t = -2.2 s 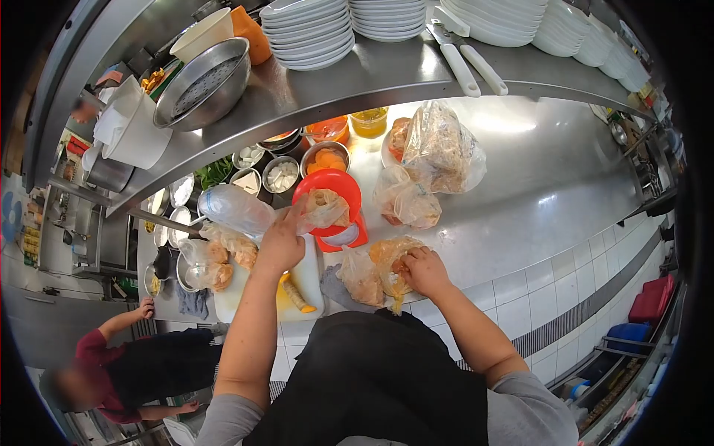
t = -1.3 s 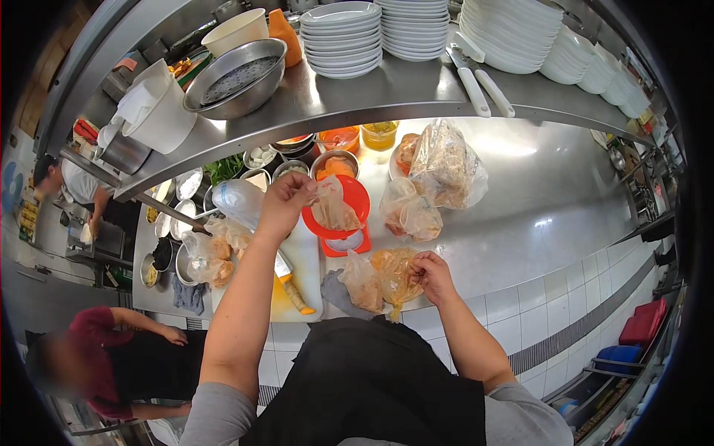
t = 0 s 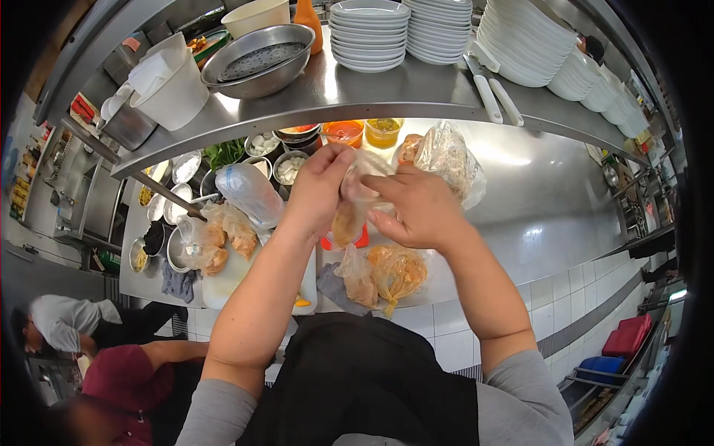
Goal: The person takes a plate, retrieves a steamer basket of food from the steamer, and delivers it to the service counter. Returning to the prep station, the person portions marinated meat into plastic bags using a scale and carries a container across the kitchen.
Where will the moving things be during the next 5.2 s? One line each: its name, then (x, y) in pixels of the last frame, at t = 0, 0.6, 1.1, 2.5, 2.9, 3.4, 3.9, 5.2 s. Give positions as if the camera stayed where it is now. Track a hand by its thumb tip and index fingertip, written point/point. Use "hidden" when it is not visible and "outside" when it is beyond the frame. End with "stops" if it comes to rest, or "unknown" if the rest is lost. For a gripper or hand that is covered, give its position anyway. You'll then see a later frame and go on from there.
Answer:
small clear bag of meat: (350, 210) (452, 225) (445, 235) stops
small clear bag of meat: (357, 278) (364, 277) (364, 270) (360, 244) (360, 244) (360, 244) (360, 244) (358, 268)
piece of marinated meat: hidden hidden hidden (409, 256) (415, 266) (418, 265) (455, 268) (354, 245)
left hand: (349, 153)/(356, 155) (356, 265)/(358, 269) (353, 275)/(360, 267) (394, 262)/(390, 251) (404, 271)/(401, 265) (403, 272)/(401, 265) (412, 258)/(409, 251) (348, 263)/(344, 255)
right hand: (381, 206)/(382, 197) (436, 242)/(434, 236) (419, 270)/(418, 262) (401, 261)/(405, 253) (409, 268)/(410, 263) (410, 268)/(414, 263) (456, 265)/(459, 260) (356, 251)/(349, 236)

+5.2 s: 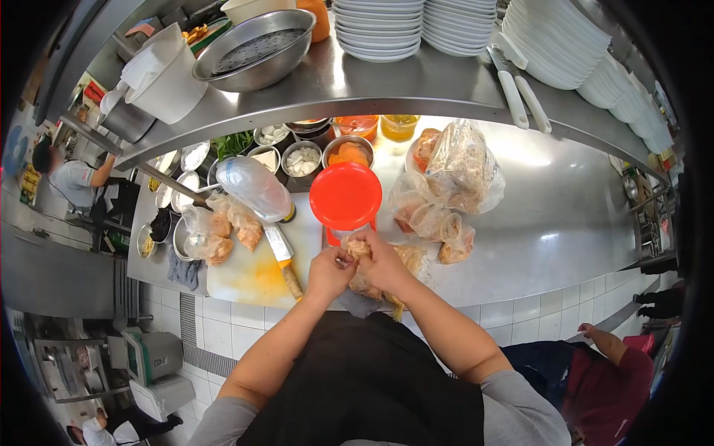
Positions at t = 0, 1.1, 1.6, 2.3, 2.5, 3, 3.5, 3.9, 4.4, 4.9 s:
small clear bag of meat: (455, 241) (456, 239) (453, 234) (453, 233) (437, 217) (321, 186) (326, 205) (329, 208) (324, 205) (334, 198)
small clear bag of meat: (361, 272) (356, 217) (347, 193) (350, 194) (330, 197) (246, 248) (241, 264) stops
left hand: (351, 265)/(349, 255) (324, 187)/(328, 174) (315, 188)/(318, 181) (341, 187)/(333, 170) (310, 171)/(310, 169) (221, 239)/(223, 240) (232, 262)/(226, 257) (248, 264)/(217, 248) (314, 159)/(320, 157) (335, 197)/(329, 172)
right hand: (360, 253)/(354, 237) (451, 253)/(460, 242) (449, 247)/(462, 226) (472, 225)/(474, 226) (459, 199)/(462, 200) (335, 157)/(337, 156) (343, 187)/(346, 178) (358, 205)/(360, 184) (415, 207)/(429, 180) (412, 211)/(414, 207)

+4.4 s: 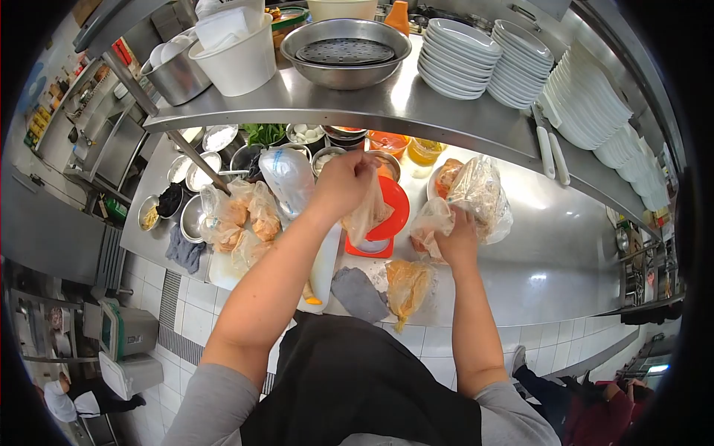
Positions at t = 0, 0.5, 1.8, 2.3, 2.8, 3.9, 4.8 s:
small clear bag of meat: (366, 212) (378, 208) (213, 256) (212, 257) hidden hidden hidden
yellow-stained marinade bag: (407, 288) (407, 288) (407, 288) (383, 288) (193, 323) hidden hidden
left hand: (369, 167)/(373, 166) (381, 207)/(379, 182) (217, 274)/(199, 255) (244, 303)/(216, 283) (211, 322)/(195, 308) (197, 387)/(193, 383) (280, 283)/(279, 269)
right hand: (438, 228)/(454, 206) (432, 232)/(434, 229) (345, 274)/(363, 255) (392, 280)/(390, 271) (188, 331)/(172, 315) (237, 313)/(237, 298) (452, 219)/(484, 190)

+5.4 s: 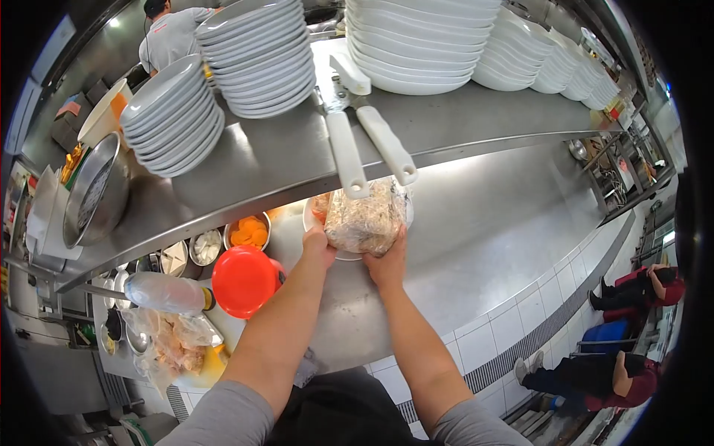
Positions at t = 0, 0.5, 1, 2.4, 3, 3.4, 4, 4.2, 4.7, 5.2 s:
large plastic-wrapped block of meat: (365, 219) (371, 217) (416, 240) (469, 268) stops
round white plate: (349, 225) (349, 225) (404, 258) (461, 285) stops
knotted bag of orange marinated meat: (320, 207) (319, 208) (339, 254) (320, 345) (334, 333) (326, 331) (328, 336) (329, 329) (327, 326) (335, 325)
left hand: (326, 221)/(333, 214) (335, 211)/(344, 206) (325, 266)/(331, 251) (317, 337)/(321, 324) (335, 316)/(338, 311) (329, 325)/(327, 315) (314, 347)/(319, 337) (315, 361)/(322, 352) (252, 346)/(248, 328) (133, 295)/(126, 283)
right hand: (366, 251)/(404, 225) (374, 248)/(402, 227) (437, 272)/(454, 257) (332, 331)/(333, 327) (345, 315)/(345, 311) (333, 327)/(329, 318) (345, 316)/(346, 313) (357, 304)/(360, 299) (347, 322)/(338, 306) (345, 323)/(339, 305)

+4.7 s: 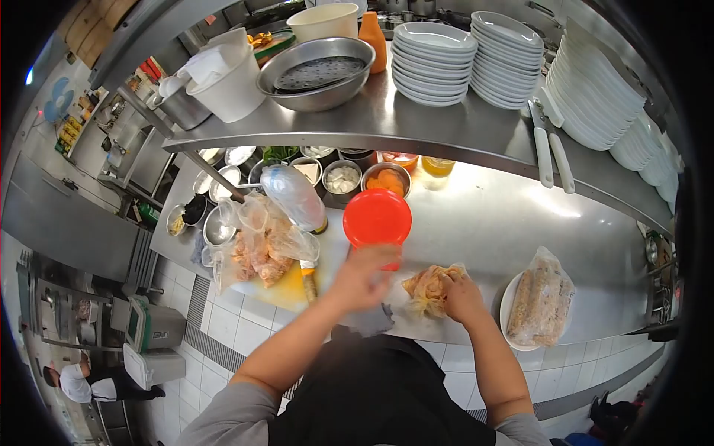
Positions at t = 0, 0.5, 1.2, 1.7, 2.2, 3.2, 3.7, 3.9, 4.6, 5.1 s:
strip of clear plastic bags with blue print: (293, 196) (298, 196) (306, 199) (300, 191) (299, 192) (293, 185) (301, 191) (304, 193) (295, 184) (284, 181)
left hand: (381, 273)/(392, 254) (279, 181)/(278, 167) (293, 179)/(292, 171) (271, 161)/(271, 160) (265, 172)/(265, 168) (263, 173)/(260, 165) (284, 156)/(278, 153) (280, 154)/(281, 152) (253, 182)/(253, 174) (231, 161)/(231, 162)
right hand: (445, 294)/(444, 278) (439, 296)/(440, 279) (434, 305)/(439, 285) stops

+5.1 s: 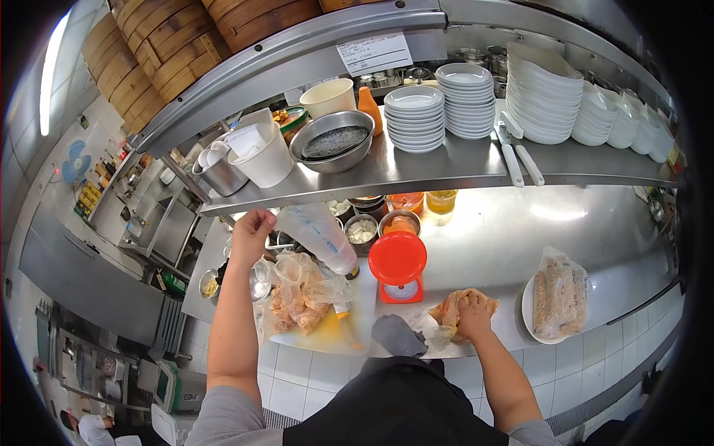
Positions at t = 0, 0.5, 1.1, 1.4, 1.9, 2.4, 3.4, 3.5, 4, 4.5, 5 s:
strip of clear plastic bags with blue print: (315, 234) (327, 237) (307, 228) (278, 215) (432, 264) (408, 257) (399, 293) (394, 294) (300, 296) (230, 189) (320, 212)
single empty clear plastic bag: hidden hidden hidden hidden hidden (478, 286) (433, 287) (432, 288) (469, 256) (463, 262) (461, 270)
left hand: (272, 218)/(272, 219) (315, 242)/(312, 238) (262, 200)/(271, 199) (212, 203)/(223, 190) (379, 240)/(388, 236) (332, 238)/(337, 232) (399, 276)/(394, 276) (391, 279)/(383, 281) (289, 281)/(290, 275) (203, 190)/(180, 196) (300, 196)/(299, 190)
right hand: (461, 319)/(463, 303) (461, 319)/(463, 302) (462, 320)/(464, 303) (462, 318)/(464, 301) (469, 286)/(475, 271) (502, 280)/(502, 277) (459, 264)/(457, 260) (461, 265)/(459, 262) (503, 256)/(502, 255) (490, 263)/(488, 263) (489, 268)/(488, 268)

